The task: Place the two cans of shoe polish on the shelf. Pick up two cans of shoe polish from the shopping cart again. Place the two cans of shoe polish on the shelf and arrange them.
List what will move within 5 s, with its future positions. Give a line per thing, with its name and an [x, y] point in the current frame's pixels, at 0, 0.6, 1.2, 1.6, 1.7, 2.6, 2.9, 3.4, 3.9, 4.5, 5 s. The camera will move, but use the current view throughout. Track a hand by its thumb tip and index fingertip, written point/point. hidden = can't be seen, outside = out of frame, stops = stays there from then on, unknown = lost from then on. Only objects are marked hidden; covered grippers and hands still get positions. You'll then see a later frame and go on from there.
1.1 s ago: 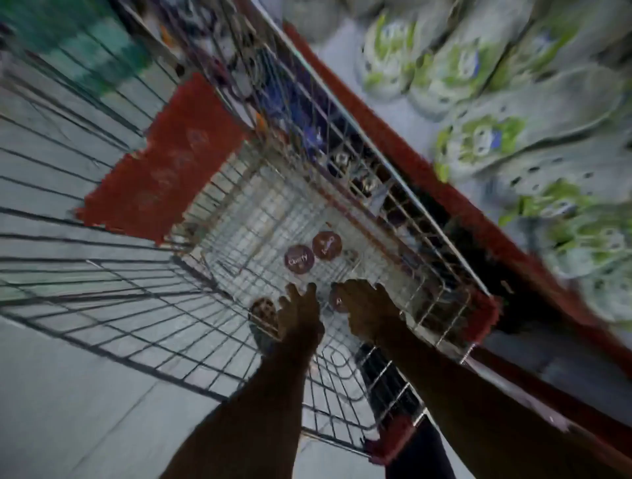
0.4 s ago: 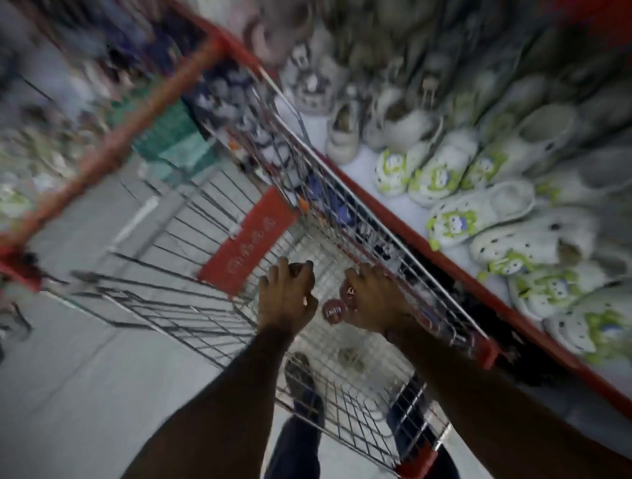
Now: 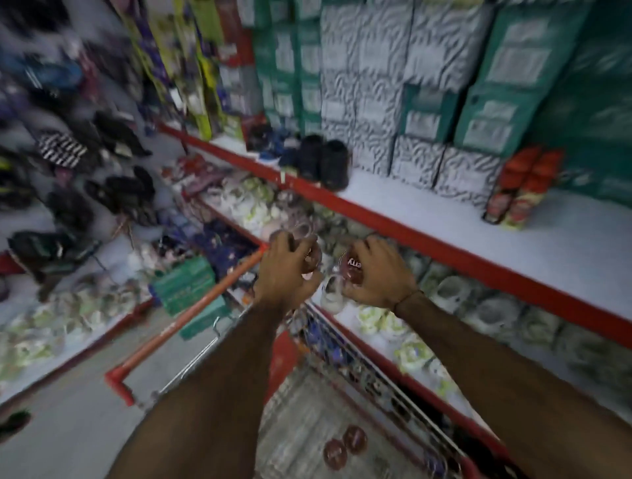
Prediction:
round maroon shoe polish tin: [309, 259] [544, 263] [575, 220] [580, 217] [587, 214] hidden hidden hidden [581, 213] stops
round maroon shoe polish tin: [354, 266] [585, 271] [609, 229] [615, 226] [623, 223] hidden hidden hidden [626, 226] stops
round maroon shoe polish tin: [335, 454] hidden hidden hidden hidden hidden [336, 446] [308, 409] [371, 233] [574, 245] [582, 232]
round maroon shoe polish tin: [355, 439] [355, 439] [355, 439] [355, 439] [355, 439] [355, 439] [352, 437] [344, 416] [400, 251] [620, 264] [621, 245]
left hand: [325, 272]/[318, 238] [563, 271]/[551, 255] [581, 220]/[595, 216] [578, 223]/[589, 201] [587, 229]/[604, 208] [338, 434]/[332, 414] [344, 473]/[339, 446] [311, 421]/[306, 391] [378, 251]/[362, 231] [575, 258]/[576, 255] [570, 240]/[573, 226]
right hand: [352, 284]/[365, 250] [587, 268]/[618, 266] [620, 227]/[629, 230] [631, 221]/outside outside [365, 443]/[359, 421] [361, 455]/[347, 427] [344, 417]/[345, 404] [393, 261]/[406, 237] [607, 266]/[621, 270] [624, 256]/[622, 245]

